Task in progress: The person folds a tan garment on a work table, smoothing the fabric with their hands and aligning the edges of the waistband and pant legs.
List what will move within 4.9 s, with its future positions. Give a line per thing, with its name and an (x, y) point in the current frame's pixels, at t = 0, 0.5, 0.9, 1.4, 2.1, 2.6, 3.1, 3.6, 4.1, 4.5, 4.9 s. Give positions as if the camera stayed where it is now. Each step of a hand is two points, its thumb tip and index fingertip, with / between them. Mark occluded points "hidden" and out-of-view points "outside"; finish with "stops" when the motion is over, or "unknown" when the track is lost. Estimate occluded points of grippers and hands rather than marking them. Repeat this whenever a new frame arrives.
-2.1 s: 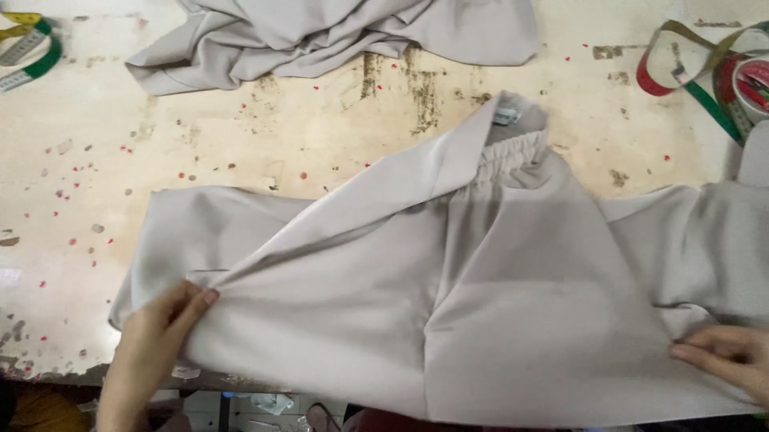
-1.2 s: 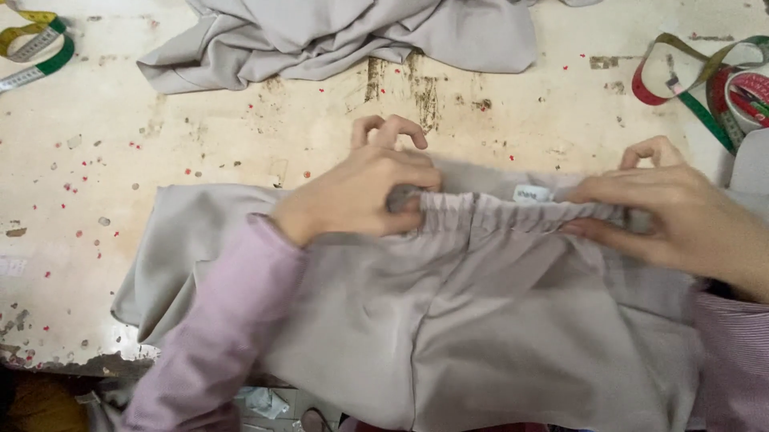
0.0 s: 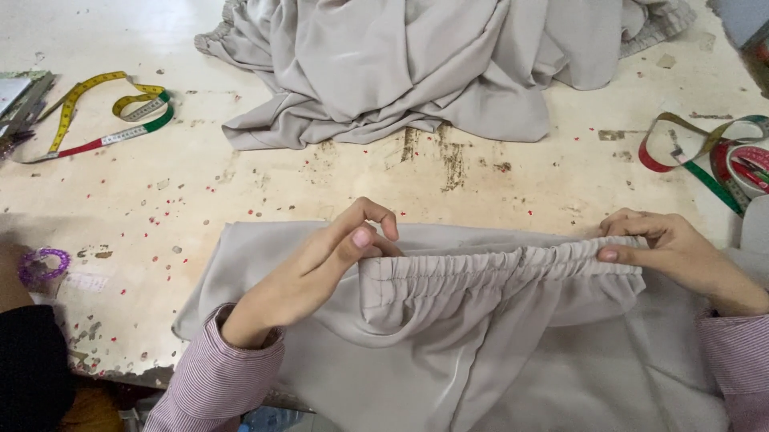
tan pants with elastic waistband: (469, 330) (490, 338) (476, 259) (472, 282) (472, 289) (470, 296) (476, 290) (472, 283) (469, 288) (478, 294) (486, 287)
left hand: (366, 229)/(393, 240) (385, 325)/(381, 326) (384, 293)/(384, 276) (419, 384)/(420, 379) (385, 333)/(404, 327) (379, 323)/(386, 330) (345, 311)/(379, 295) (364, 309)/(393, 296) (384, 315)/(399, 316) (369, 343)/(366, 309) (359, 316)/(361, 297)
right hand: (601, 257)/(595, 257) (632, 345)/(596, 323) (614, 303)/(660, 298) (584, 395)/(587, 393) (607, 359)/(573, 340) (634, 368)/(629, 371) (621, 340)/(598, 335) (615, 316)/(595, 306) (605, 316)/(569, 301) (643, 377)/(628, 374) (649, 365)/(617, 339)

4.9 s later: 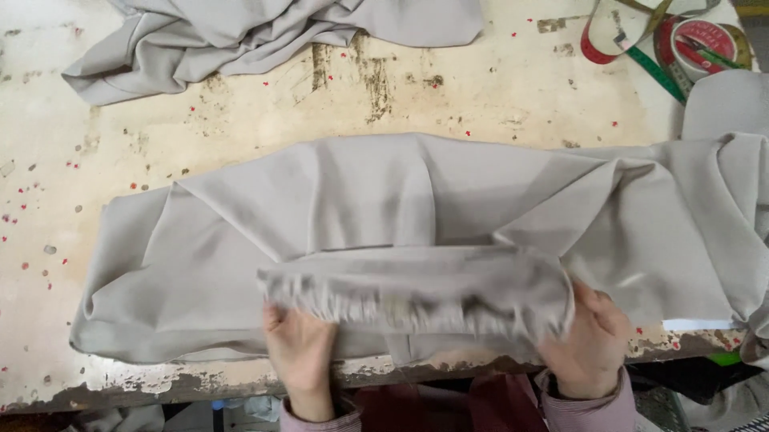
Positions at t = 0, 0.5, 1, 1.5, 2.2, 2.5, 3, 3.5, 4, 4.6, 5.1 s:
tan pants with elastic waistband: (408, 234) (416, 239) (407, 229) (411, 253) (414, 255) (412, 248) (416, 246) (416, 260) (400, 295) outside (394, 224)
left hand: (269, 293)/(265, 272) (285, 284)/(249, 289) (282, 293)/(256, 292) (290, 397)/(309, 322) (179, 207)/(187, 187) (175, 203)/(180, 190) (312, 360)/(318, 300) outside/(342, 384) (300, 269)/(298, 236) outside outside/(339, 401)
right hand: (584, 289)/(552, 267) (580, 259)/(611, 247) (579, 251)/(609, 241) (597, 359)/(586, 341) (644, 139)/(650, 114) (641, 145)/(652, 151) (558, 361)/(534, 300) (539, 331)/(518, 319) (492, 253)/(501, 235) outside outside/(532, 397)

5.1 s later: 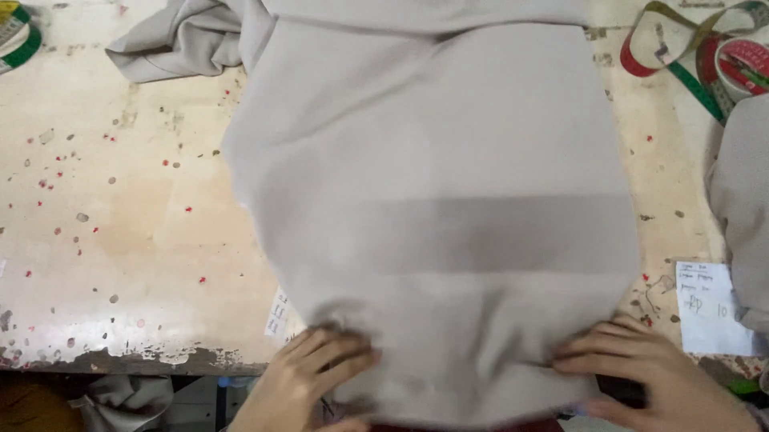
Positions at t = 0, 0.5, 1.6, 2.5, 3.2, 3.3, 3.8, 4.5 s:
tan pants with elastic waistband: (439, 204) (443, 208) (454, 186) (446, 211) (447, 215) (448, 212) (431, 217) (440, 221)
left hand: (380, 422)/(380, 356) (271, 253)/(267, 233) (290, 208)/(304, 205) (196, 261)/(202, 259) (251, 153)/(278, 163) (220, 137)/(250, 147) (151, 250)/(133, 275) (129, 76)/(123, 72)
right hand: (573, 405)/(551, 373) (636, 237)/(635, 210) (630, 183)/(616, 176) (708, 293)/(703, 290) unknown

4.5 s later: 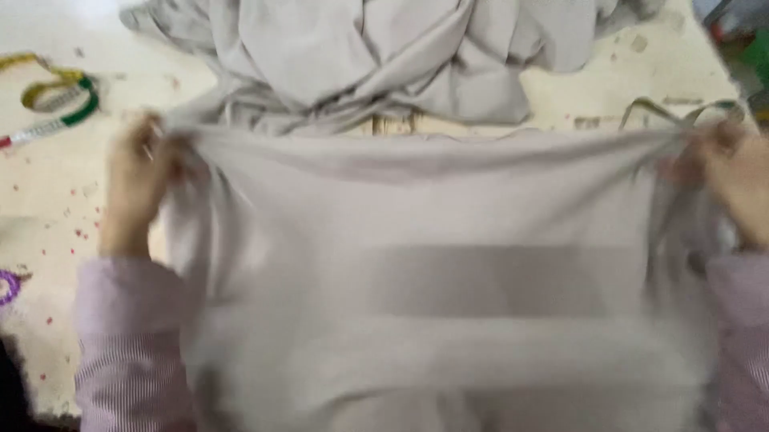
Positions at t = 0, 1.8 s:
tan pants with elastic waistband: (445, 276) (431, 244)
left hand: (181, 137)/(176, 134) (186, 273)/(156, 293)
right hand: (707, 129)/(697, 137) (696, 265)/(728, 233)

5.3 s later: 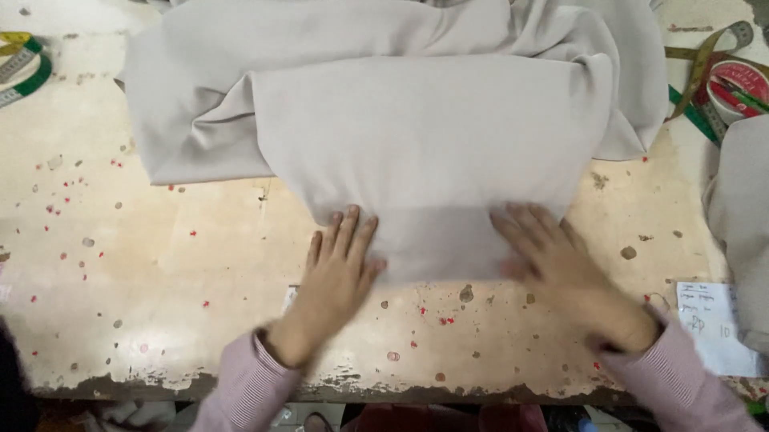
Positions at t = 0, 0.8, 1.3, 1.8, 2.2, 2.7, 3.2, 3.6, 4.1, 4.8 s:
tan pants with elastic waistband: (408, 132) (405, 162) (409, 189) (400, 175) (403, 159) (406, 161) (410, 189) (404, 189) (414, 183) (416, 180)
left hand: (381, 261)/(367, 214) (343, 331)/(359, 306) (308, 410)/(305, 355) (346, 328)/(351, 268) (301, 284)/(318, 277) (283, 302)/(273, 281) (358, 344)/(353, 335) (321, 351)/(353, 333) (336, 344)/(359, 317) (330, 363)/(341, 315)
right hand: (505, 260)/(501, 207) (488, 367)/(475, 295) (553, 391)/(553, 344) (481, 320)/(472, 298) (511, 278)/(510, 287) (484, 349)/(463, 312) (419, 373)/(385, 368) (362, 335)/(362, 307) (366, 327)/(352, 308) (378, 409)/(364, 404)

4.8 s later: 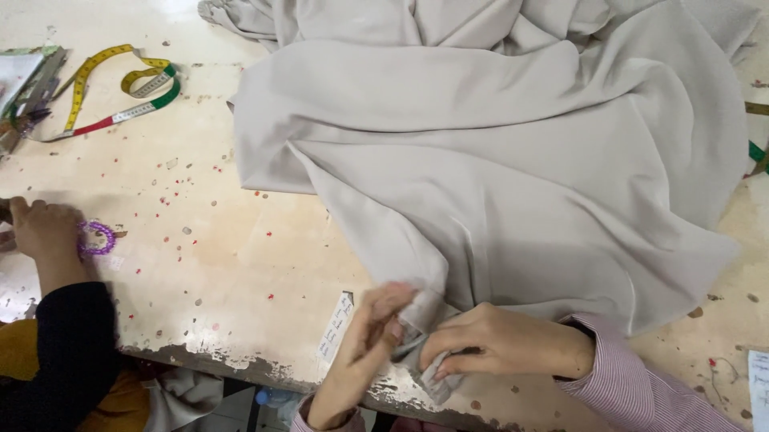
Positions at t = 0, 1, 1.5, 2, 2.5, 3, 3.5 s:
tan pants with elastic waistband: (493, 180) (487, 178) (401, 157) (407, 151) (470, 191) (472, 189) (487, 183)
left hand: (398, 331)/(412, 291) (414, 341)/(412, 322) unknown
right hand: (437, 377)/(424, 372) (484, 318)/(471, 295) (388, 204)/(373, 208) (432, 170)/(424, 153) (560, 318)/(521, 275) (404, 343)/(396, 337) (404, 324)/(394, 309)

